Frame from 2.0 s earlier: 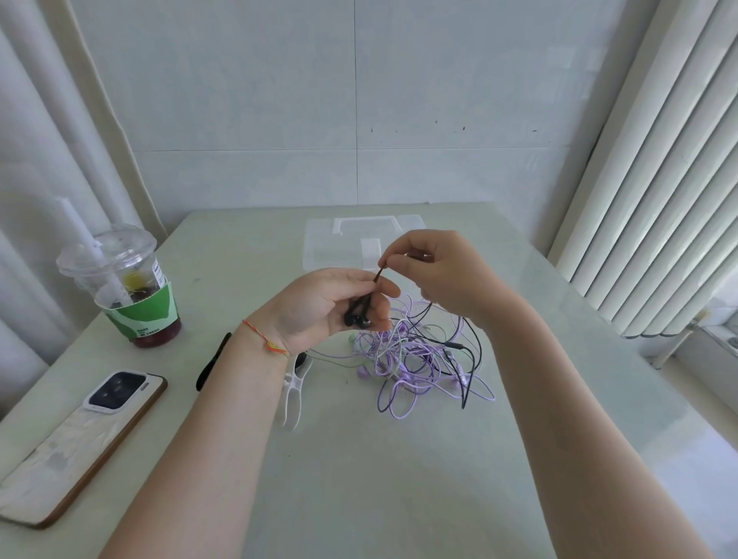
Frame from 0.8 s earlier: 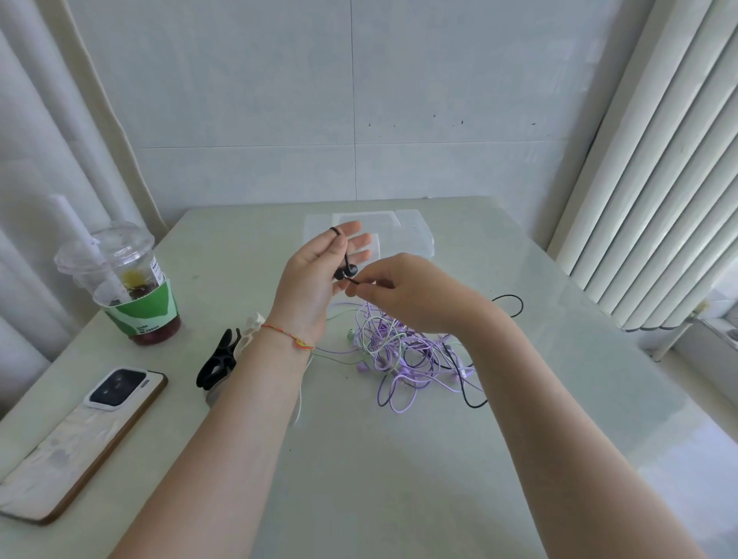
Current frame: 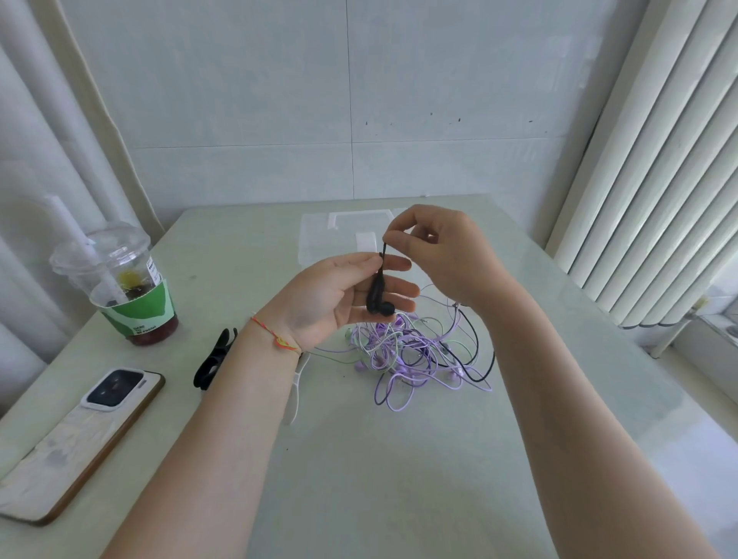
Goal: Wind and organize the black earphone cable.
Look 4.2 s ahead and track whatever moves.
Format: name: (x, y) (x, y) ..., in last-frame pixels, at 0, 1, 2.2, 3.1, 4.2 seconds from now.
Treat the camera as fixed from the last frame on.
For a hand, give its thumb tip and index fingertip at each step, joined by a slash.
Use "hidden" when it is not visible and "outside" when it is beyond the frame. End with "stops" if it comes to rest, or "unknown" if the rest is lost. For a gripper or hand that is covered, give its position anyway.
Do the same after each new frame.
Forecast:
black earphone cable: (378, 294) (343, 259) (371, 291) (358, 302) (363, 306)
left hand: (381, 260)/(409, 268) (343, 234)/(356, 221) (374, 267)/(399, 270) (380, 278)/(385, 290) (377, 295)/(381, 294)
right hand: (390, 234)/(389, 242) (356, 287)/(349, 293) (401, 243)/(385, 246) (386, 271)/(373, 272) (387, 269)/(373, 272)

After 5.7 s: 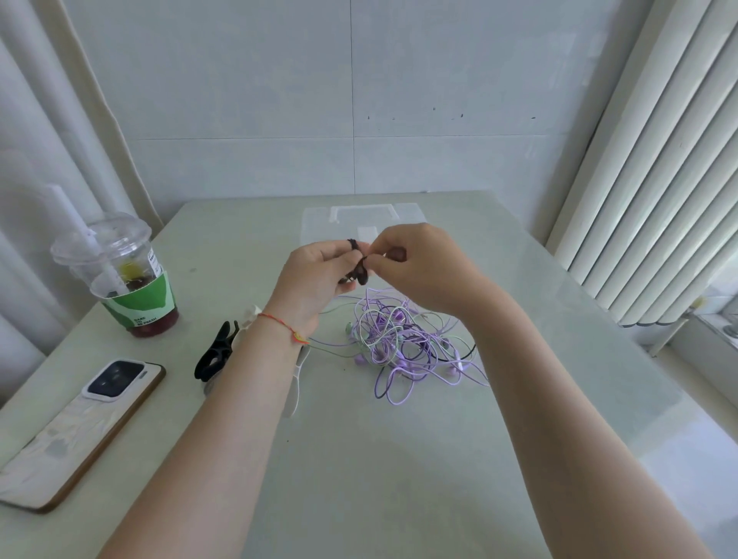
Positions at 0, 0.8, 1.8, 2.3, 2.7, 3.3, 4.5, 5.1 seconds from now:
black earphone cable: (359, 267) (347, 236) (372, 260) (347, 247) (306, 276) (348, 285) (312, 255) (335, 266)
left hand: (357, 254)/(370, 250) (337, 221)/(353, 206) (368, 232)/(393, 247) (343, 227)/(352, 228) (303, 264)/(305, 259) (363, 261)/(366, 276) (252, 243)/(259, 254) (294, 248)/(298, 260)
right hand: (371, 256)/(371, 266) (365, 278)/(362, 293) (396, 229)/(397, 234) (414, 234)/(400, 243) (485, 240)/(468, 239) (396, 239)/(381, 237) (430, 244)/(425, 241) (397, 246)/(376, 234)

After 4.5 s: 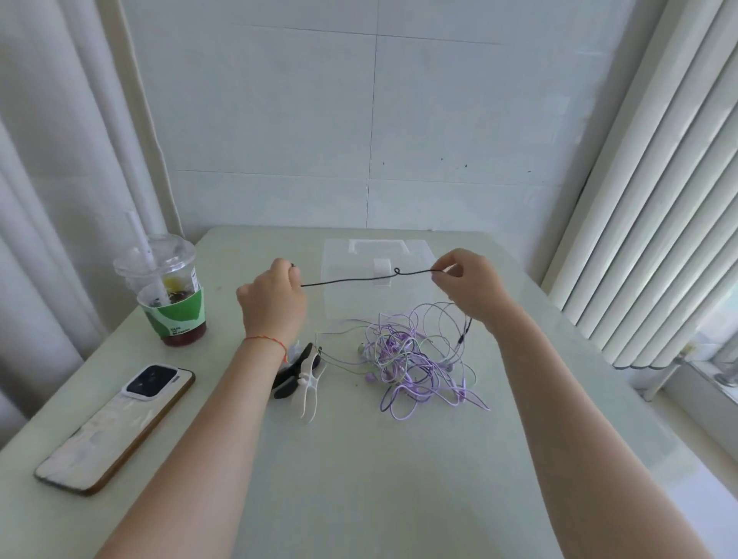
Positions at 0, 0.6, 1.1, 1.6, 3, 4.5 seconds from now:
black earphone cable: (334, 280) (352, 291) (359, 309) (360, 287) (370, 300) (378, 283)
left hand: (283, 266)/(288, 277) (318, 273)/(319, 284) (338, 273)/(344, 287) (302, 279)/(305, 295) (377, 278)/(388, 287) (391, 291)/(380, 273)
right hand: (438, 276)/(434, 273) (409, 276)/(391, 265) (381, 308)/(383, 291) (472, 263)/(464, 260) (378, 289)/(384, 291) (391, 266)/(374, 257)

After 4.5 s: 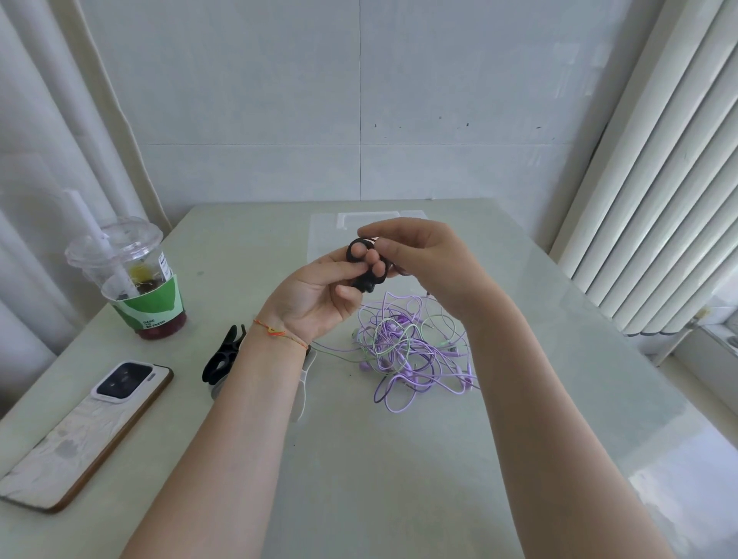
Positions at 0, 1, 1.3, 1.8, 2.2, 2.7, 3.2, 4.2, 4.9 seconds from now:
black earphone cable: (367, 264) (370, 256) (356, 245) (352, 246) (353, 260) (378, 281) (336, 239) (369, 291) (367, 282)
left hand: (381, 274)/(368, 253) (363, 238)/(388, 235) (343, 228)/(360, 218) (340, 228)/(355, 219) (352, 241)/(363, 237) (374, 262)/(397, 266) (320, 222)/(332, 215) (373, 271)/(390, 285) (377, 259)/(384, 272)
right hand: (381, 244)/(362, 234) (395, 234)/(384, 235) (377, 279)/(361, 284) (397, 254)/(385, 261) (374, 266)/(369, 270) (389, 243)/(384, 243) (394, 284)/(381, 288) (397, 242)/(380, 265) (386, 247)/(371, 271)

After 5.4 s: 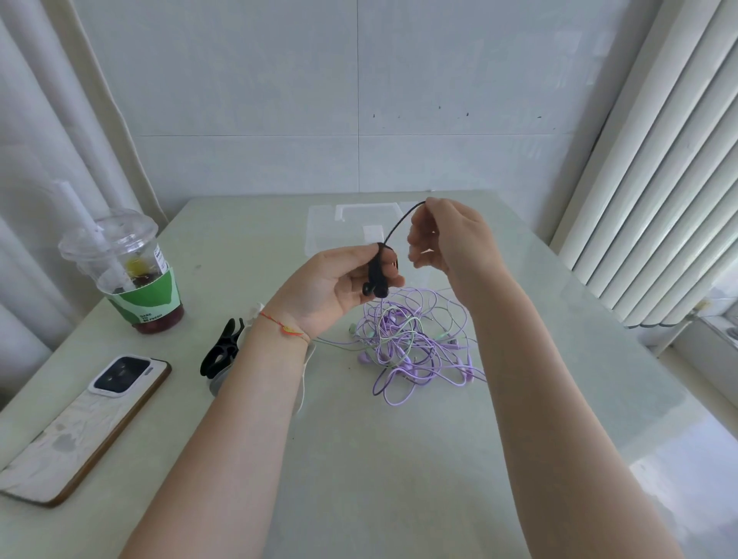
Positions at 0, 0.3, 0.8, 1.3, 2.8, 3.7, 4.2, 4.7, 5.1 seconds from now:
black earphone cable: (378, 273) (366, 258) (360, 247) (355, 241) (352, 252) (363, 259) (374, 253) (371, 249) (362, 247)
left hand: (376, 250)/(394, 261) (359, 230)/(373, 245) (353, 228)/(372, 226) (347, 225)/(359, 214) (355, 241)/(365, 232) (364, 262)/(371, 253) (360, 244)/(369, 267) (358, 247)/(367, 260) (350, 245)/(355, 260)
right hand: (428, 210)/(414, 228) (409, 215)/(393, 237) (396, 252)/(384, 260) (375, 256)/(370, 258) (382, 244)/(372, 242) (368, 251)/(369, 258) (383, 246)/(382, 255) (380, 245)/(378, 252) (373, 238)/(372, 246)

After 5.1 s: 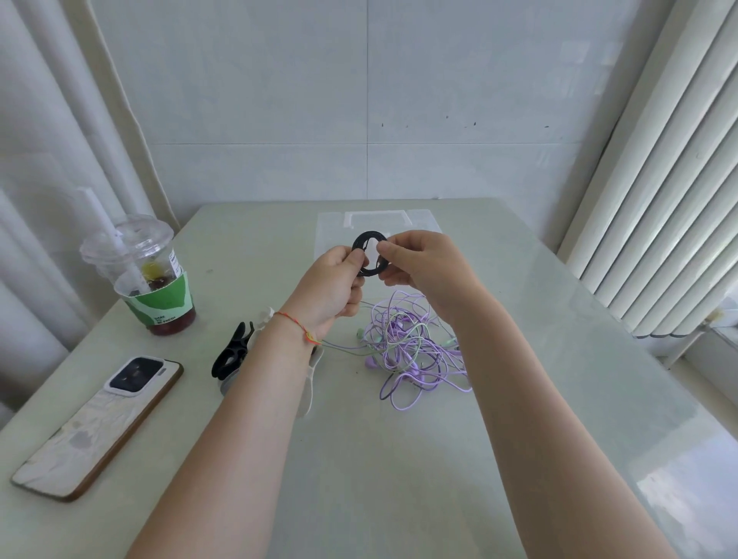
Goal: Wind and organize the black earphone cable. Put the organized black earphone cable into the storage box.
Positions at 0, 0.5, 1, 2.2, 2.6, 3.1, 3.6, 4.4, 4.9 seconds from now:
black earphone cable: (370, 254) (260, 280) (244, 290) (253, 292) (245, 262) (305, 241) (318, 231) (322, 225) (346, 226)
white plastic clip: (264, 319) (264, 319) (264, 319) (281, 301) (295, 289) (314, 267) (321, 259) (366, 225) (368, 249)
left hand: (358, 252)/(362, 267) (253, 281)/(259, 292) (237, 290)/(241, 304) (244, 291)/(247, 304) (234, 265)/(246, 274) (299, 244)/(309, 251) (322, 252)/(319, 259) (321, 230)/(325, 238) (344, 232)/(355, 238)
right hand: (381, 245)/(379, 252) (297, 317)/(285, 319) (288, 326)/(270, 320) (303, 318)/(298, 323) (333, 263)/(328, 270) (332, 282)/(326, 275) (318, 283)/(321, 261) (369, 228)/(366, 228) (364, 245)/(362, 237)

